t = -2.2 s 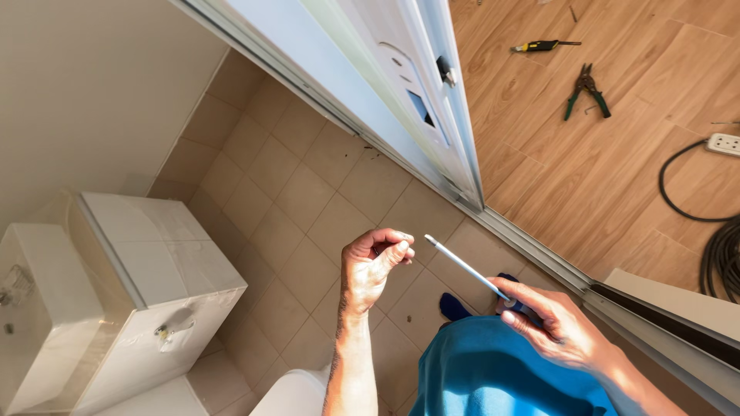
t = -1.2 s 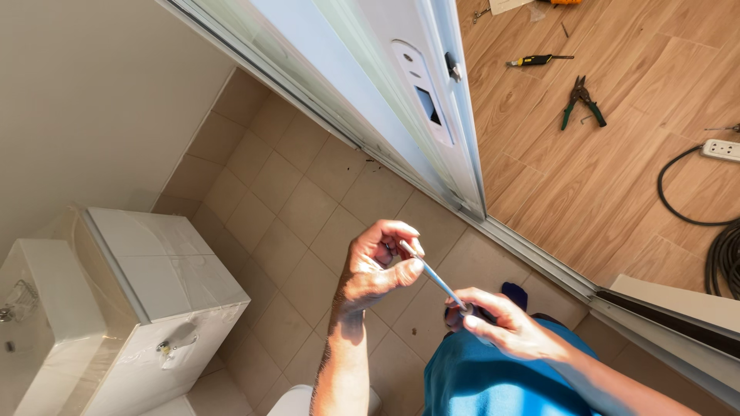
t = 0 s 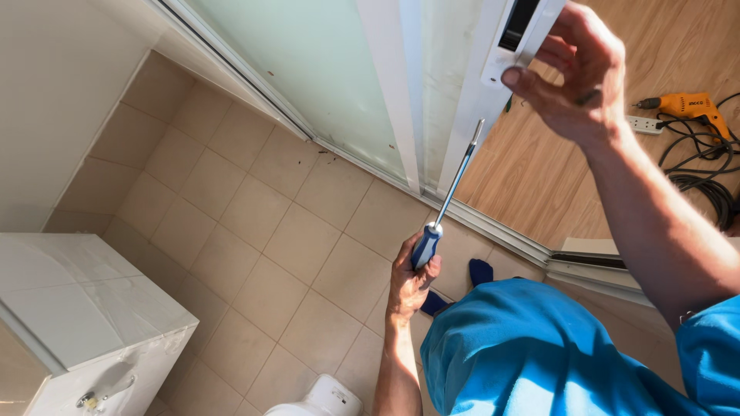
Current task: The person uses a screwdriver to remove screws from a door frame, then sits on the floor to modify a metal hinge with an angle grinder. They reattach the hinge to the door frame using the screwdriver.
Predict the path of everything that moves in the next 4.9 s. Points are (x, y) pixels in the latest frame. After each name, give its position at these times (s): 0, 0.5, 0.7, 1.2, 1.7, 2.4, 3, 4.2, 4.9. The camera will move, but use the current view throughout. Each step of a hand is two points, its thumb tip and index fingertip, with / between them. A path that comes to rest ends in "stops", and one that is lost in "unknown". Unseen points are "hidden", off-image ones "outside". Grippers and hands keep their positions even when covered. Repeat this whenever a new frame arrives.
blue and grey screwdriver: (444, 210) (453, 193) (455, 188) (452, 185) (442, 186) (436, 182) (438, 186) (449, 179) (427, 181)
small metal screw: (479, 129) (496, 100) (503, 96) (499, 89) (496, 86) (496, 78) (500, 78) (510, 64) (491, 73)
left hand: (440, 257)/(427, 235) (449, 242)/(435, 220) (449, 238)/(436, 218) (444, 238)/(432, 220) (430, 245)/(417, 223) (420, 245)/(402, 221) (412, 249)/(406, 232) (420, 230)/(415, 216) (410, 248)/(366, 229)
right hand: (509, 79)/(532, 17) (516, 53)/(541, 22) (514, 54)/(539, 23) (513, 59)/(538, 24) (511, 56)/(530, 30) (511, 61)/(515, 45) (520, 62)/(518, 64) (533, 42)/(560, 63) (510, 44)/(520, 58)

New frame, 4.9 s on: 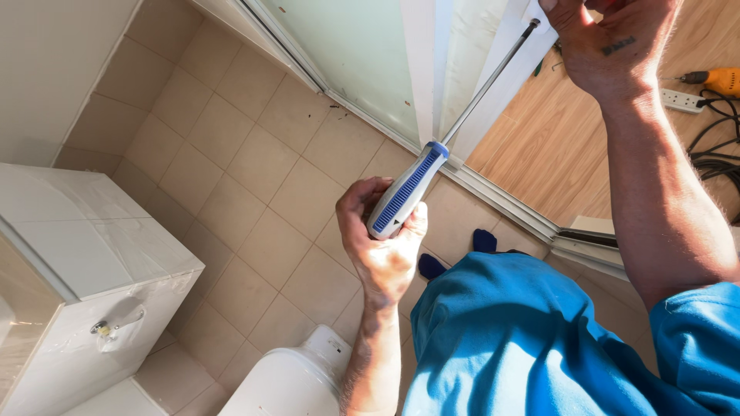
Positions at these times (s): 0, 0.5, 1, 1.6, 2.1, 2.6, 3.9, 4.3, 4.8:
blue and grey screwdriver: (449, 136) (438, 133) (432, 139) (409, 145) (395, 146) (385, 144) (377, 152) (383, 159) (368, 156)
small metal screw: (535, 22) (526, 17) (513, 22) (487, 41) (473, 33) (465, 34) (463, 35) (466, 34) (451, 41)
left hand: (421, 203)/(379, 180) (409, 193)/(372, 167) (406, 205)/(367, 168) (351, 197)/(362, 185) (338, 203)/(348, 191) (320, 203)/(330, 176) (355, 216)/(326, 194) (355, 224)/(342, 196) (341, 215)/(320, 191)
right hand: outside/(567, 15) outside (528, 6)/outside (492, 22)/outside (473, 38)/outside (458, 44)/(486, 6) (453, 47)/(481, 13) stops

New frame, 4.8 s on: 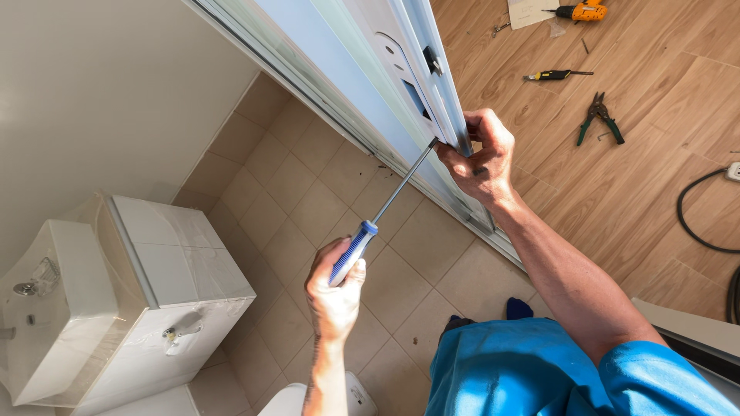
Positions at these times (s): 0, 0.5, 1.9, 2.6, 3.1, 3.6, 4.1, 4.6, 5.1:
blue and grey screwdriver: (378, 216) (385, 221) (374, 221) (325, 201) (328, 186) (326, 191) (302, 182) (315, 202) (330, 245)
left hand: (352, 258)/(343, 240) (357, 261)/(366, 245) (355, 254)/(354, 243) (301, 259)/(285, 228) (306, 240)/(290, 211) (289, 245)/(310, 214) (280, 229)/(263, 213) (274, 271)/(291, 232) (320, 305)/(318, 265)
right hand: (439, 145)/(455, 123) (440, 146)/(455, 125) (442, 149)/(454, 130) (403, 77)/(431, 10) (411, 68)/(429, 28) (409, 68)/(428, 23) (405, 77)/(424, 26) (396, 88)/(415, 42) (461, 218)/(469, 170)

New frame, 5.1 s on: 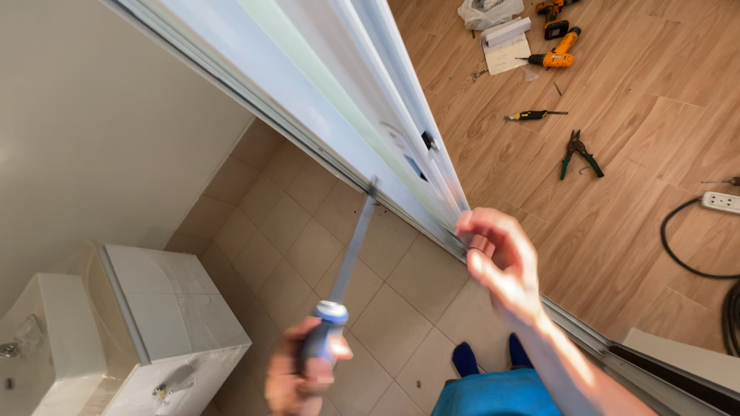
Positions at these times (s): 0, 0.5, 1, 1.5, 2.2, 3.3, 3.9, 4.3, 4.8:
blue and grey screwdriver: (339, 292) (588, 271) (571, 304) (555, 336) (553, 394) outside outside outside outside
white-framed frosted glass sliding door: (353, 116) (359, 131) (373, 124) (371, 151) (392, 136) (602, 261) outside outside outside
left hand: (330, 355)/(326, 313) (444, 209)/(429, 183) (453, 202)/(436, 175) (453, 213)/(435, 184) (457, 215)/(446, 174) outside/(719, 291) outside outside outside
right hand: (467, 262)/(470, 215) (588, 268)/(565, 271) (567, 302)/(549, 304) (548, 332)/(534, 333) (543, 370)/(537, 374) outside outside outside outside

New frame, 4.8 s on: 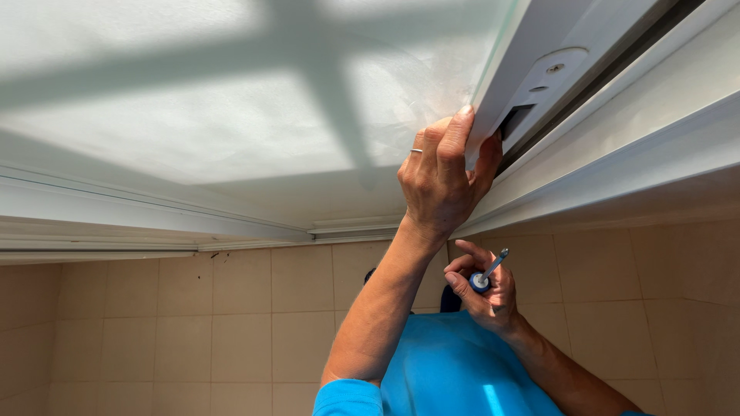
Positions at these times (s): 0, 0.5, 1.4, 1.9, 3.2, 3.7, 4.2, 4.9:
blue and grey screwdriver: (486, 275) (466, 345) (480, 324) (453, 249) (338, 61) (306, 99) (282, 68) (272, 80)
white-framed frosted glass sliding door: (324, 121) (337, 143) (296, 143) (132, 90) (250, 346) (250, 346) hidden hidden
slotted metal latch piece: hidden hidden hidden hidden (222, 93) (222, 93) (222, 93) (238, 112)
left hand: (491, 130)/(466, 109) (517, 118)/(492, 96) (481, 122)/(453, 98) (327, 167)/(276, 162) (295, 183)/(307, 198) (207, 168)/(213, 181) (206, 99)/(203, 102) (239, 116)/(237, 116)
right hand: (452, 277)/(459, 245) (444, 348)/(443, 343) (451, 329)/(451, 324) (440, 267)/(441, 252) (319, 68)/(327, 72) (293, 111)/(302, 114) (274, 78)/(278, 77) (269, 81)/(274, 80)

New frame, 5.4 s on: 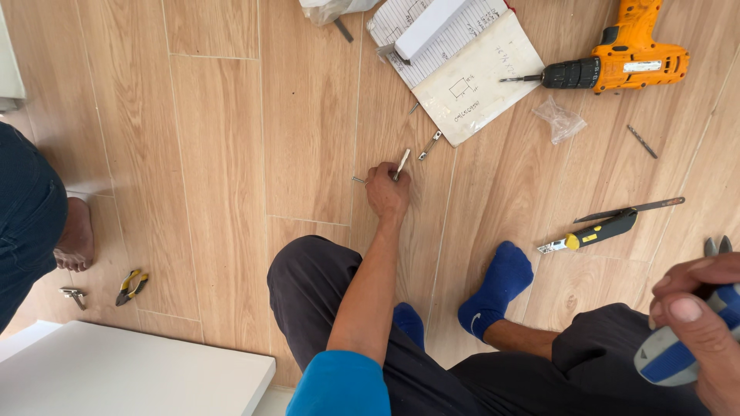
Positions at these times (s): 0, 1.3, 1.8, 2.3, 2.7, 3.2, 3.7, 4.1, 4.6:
blue and grey screwdriver: (711, 324) (641, 171) (628, 176) (624, 175) (623, 176) (661, 174) (708, 168) hidden hidden
slotted metal latch piece: (401, 164) (535, 225) (533, 217) (528, 217) (518, 216) (533, 216) (573, 200) hidden hidden
left hand: (403, 171)/(395, 166) (529, 253)/(518, 224) (529, 243)/(513, 216) (521, 237)/(499, 210) (509, 239)/(494, 206) (509, 236)/(504, 206) (539, 231)/(542, 180) unknown
right hand: (676, 295)/(693, 284) (581, 216)/(580, 189) (580, 216)/(571, 199) (574, 222)/(568, 204) (552, 226)/(560, 201) (571, 217)/(581, 197) (593, 206)/(620, 180) unknown

